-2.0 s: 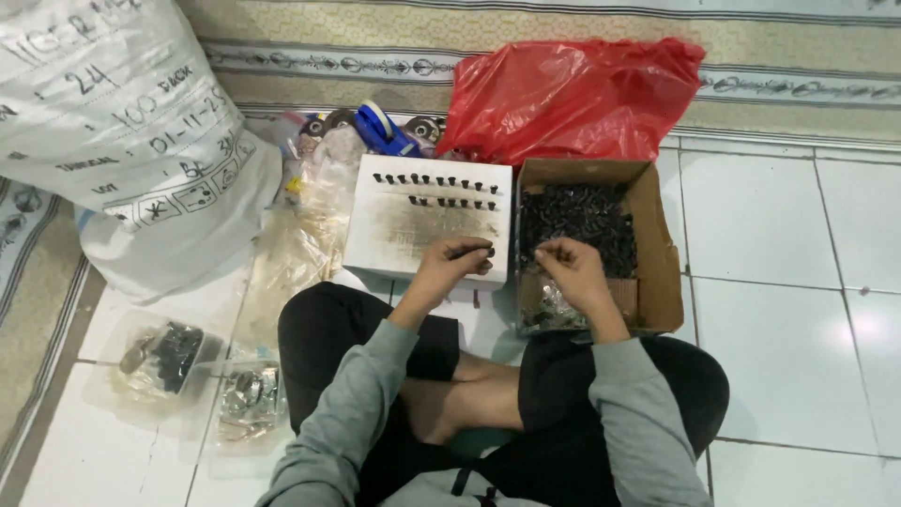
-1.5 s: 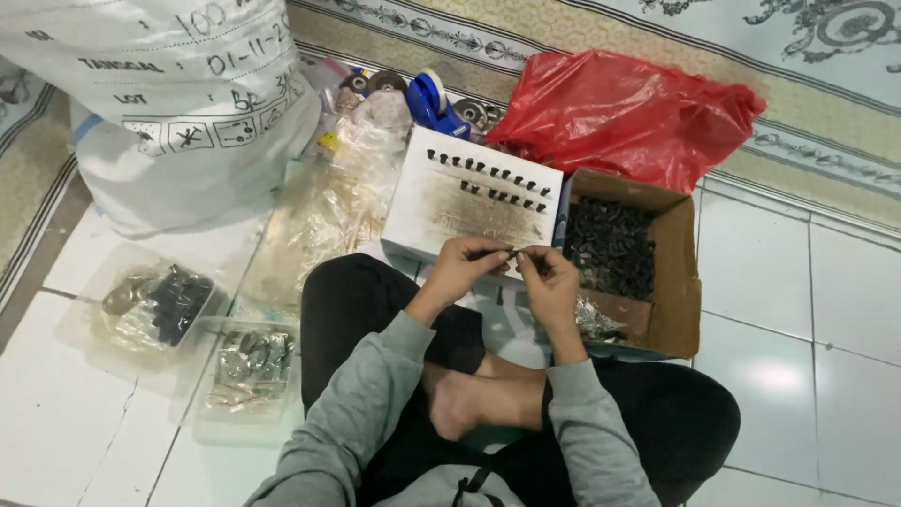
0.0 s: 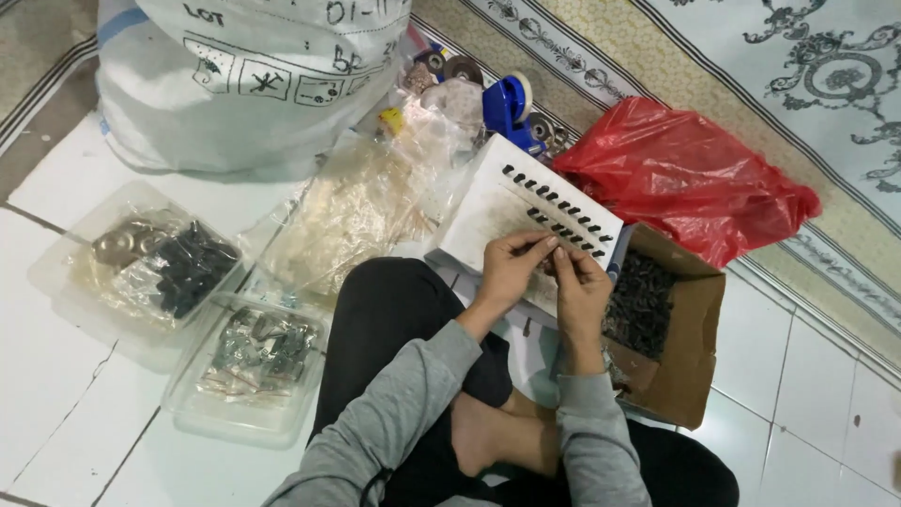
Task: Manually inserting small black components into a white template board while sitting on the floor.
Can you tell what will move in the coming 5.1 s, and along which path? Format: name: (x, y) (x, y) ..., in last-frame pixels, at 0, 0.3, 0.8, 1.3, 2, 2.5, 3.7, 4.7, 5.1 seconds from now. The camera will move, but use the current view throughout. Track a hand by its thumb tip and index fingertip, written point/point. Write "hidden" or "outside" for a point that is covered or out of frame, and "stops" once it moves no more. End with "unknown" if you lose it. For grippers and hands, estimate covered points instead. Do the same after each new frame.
small black component: (553, 246) (550, 198) (528, 201) (528, 200) (535, 221) stops
left hand: (556, 241)/(554, 236) (514, 206)/(514, 198) (515, 210)/(521, 202) (515, 213)/(522, 203) (515, 215)/(521, 205) (522, 235)/(529, 224) (569, 334)/(583, 331) (568, 316)/(565, 318) (570, 323)/(570, 320)
right hand: (561, 250)/(555, 254) (550, 204)/(549, 198) (537, 198)/(537, 195) (534, 200)/(533, 197) (554, 201)/(553, 192) (675, 320)/(678, 313) (629, 371)/(627, 355) (652, 377)/(648, 370) (656, 369)/(649, 363)

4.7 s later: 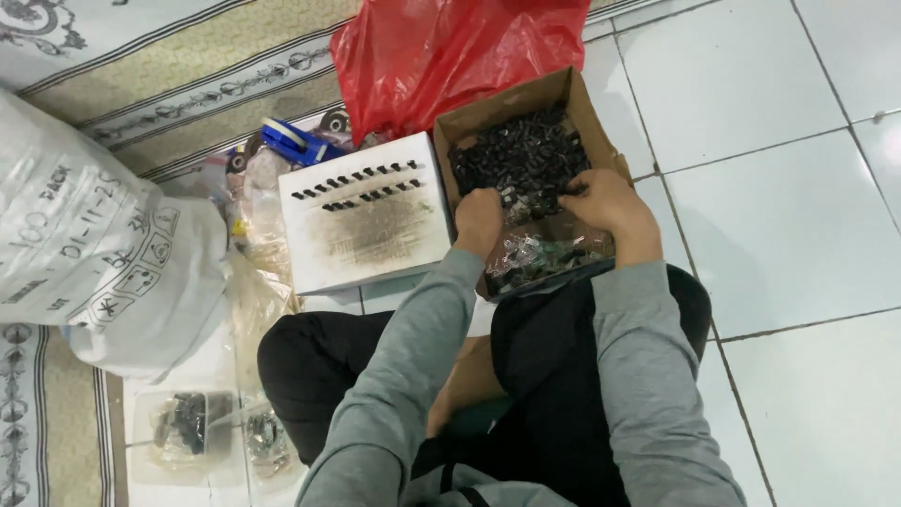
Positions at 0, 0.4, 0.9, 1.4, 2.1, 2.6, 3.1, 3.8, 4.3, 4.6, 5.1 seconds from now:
small black component: hidden hidden hidden hidden hidden hidden hidden (459, 230) (425, 283) stops
left hand: (485, 207)/(486, 211) (492, 211)/(493, 207) (524, 203)/(520, 197) (524, 201)/(523, 197) (495, 223)/(490, 217) (480, 234)/(480, 223) (478, 235)/(478, 224) (459, 243)/(461, 228) (423, 291)/(420, 274) (419, 297)/(416, 283) (426, 290)/(423, 276)
right hand: (565, 198)/(574, 187) (554, 192)/(565, 183) (540, 197)/(543, 194) (535, 201)/(536, 201) (533, 212)/(529, 204) (517, 203)/(518, 205) (517, 200)/(518, 206) (502, 199)/(501, 195) (451, 273)/(443, 272) (438, 283)/(431, 283) (436, 280)/(426, 284)

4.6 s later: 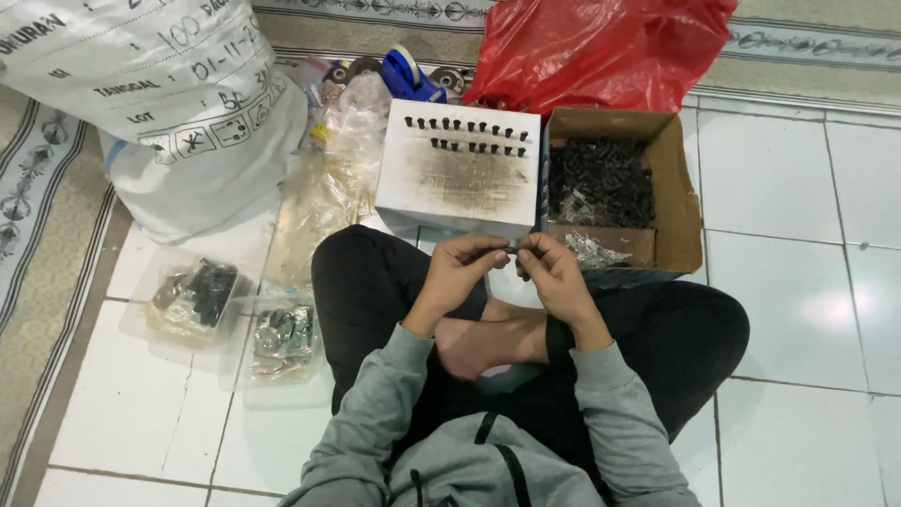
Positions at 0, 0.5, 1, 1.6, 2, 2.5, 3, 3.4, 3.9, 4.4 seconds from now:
small black component: (510, 248) (505, 247) (490, 230) (414, 129) (410, 131) (421, 150) stops
left hand: (505, 254)/(507, 242) (502, 255)/(503, 242) (484, 234)/(485, 225) (465, 215)/(466, 208) (466, 214)/(470, 209) (465, 220)/(469, 214) (492, 245)/(494, 236) (579, 216)/(581, 219) (575, 220)/(573, 222) (589, 225)/(587, 226)
right hand: (521, 251)/(513, 249) (514, 250)/(502, 250) (494, 238)/(495, 233) (421, 130)/(421, 124) (416, 132)/(416, 128) (444, 128)/(443, 116) (622, 254)/(628, 250) (623, 243)/(621, 236) (613, 225)/(611, 222) (600, 226)/(597, 235)

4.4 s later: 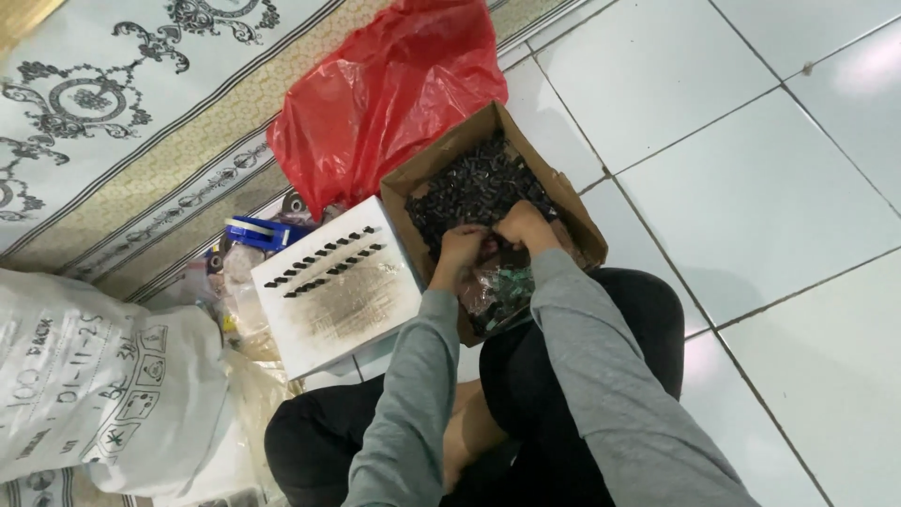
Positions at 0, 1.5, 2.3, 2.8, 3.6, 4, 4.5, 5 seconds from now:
small black component: hidden (363, 306) (331, 316) (323, 317) (288, 295) (295, 305) (293, 313) (293, 313)
left hand: (494, 233)/(495, 231) (348, 317)/(354, 304) (320, 327)/(319, 317) (319, 325)/(313, 316) (269, 339)/(263, 329) (274, 343)/(269, 335) (351, 331)/(347, 317) (487, 222)/(478, 215)
right hand: (502, 228)/(509, 233) (413, 280)/(414, 272) (322, 323)/(323, 323) (312, 332)/(314, 320) (288, 308)/(285, 302) (293, 309)/(287, 300) (566, 251)/(574, 255) (524, 258)/(528, 249)

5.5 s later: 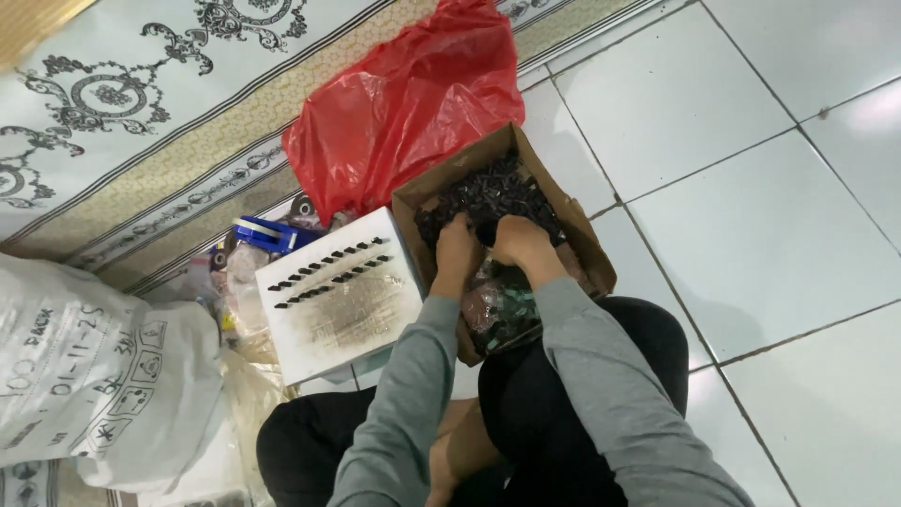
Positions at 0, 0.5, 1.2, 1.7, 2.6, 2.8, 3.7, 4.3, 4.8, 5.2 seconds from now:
small black component: hidden hidden hidden (389, 298) (407, 285) (409, 285) (398, 247) (396, 254) stops
left hand: (470, 230)/(469, 226) (491, 255)/(496, 251) (468, 261)/(477, 268) (371, 313)/(375, 303) (379, 307)/(378, 295) (381, 305)/(381, 296) (362, 309)/(367, 297) (364, 312)/(369, 300) (438, 277)/(440, 265) (464, 250)/(466, 252)
right hand: (496, 241)/(507, 246) (501, 248)/(510, 255) (509, 234)/(510, 245) (426, 274)/(427, 274) (397, 294)/(398, 293) (395, 292)/(397, 292) (382, 266)/(377, 259) (384, 270)/(375, 254) (525, 273)/(536, 258) (497, 244)/(502, 245)

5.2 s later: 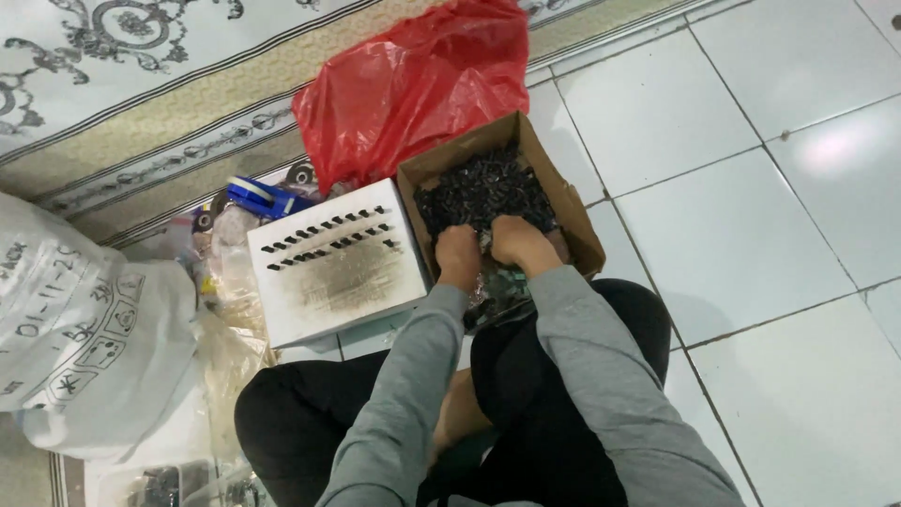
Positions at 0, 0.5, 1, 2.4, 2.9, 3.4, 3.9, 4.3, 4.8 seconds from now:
small black component: hidden hidden hidden (382, 300) (383, 306) (372, 294) (362, 244) stops
left hand: (462, 244)/(463, 246) (487, 239)/(491, 235) (495, 244)/(495, 234) (376, 306)/(376, 295) (378, 309)/(378, 300) (370, 299)/(370, 285) (359, 288)/(359, 276) stops
right hand: (497, 240)/(500, 241) (499, 224)/(503, 230) (508, 234)/(512, 241) (390, 299)/(387, 296) (389, 309)/(389, 309) (377, 300)/(375, 295) (365, 246)/(364, 242) (372, 244)/(372, 239) (370, 245)/(363, 235)

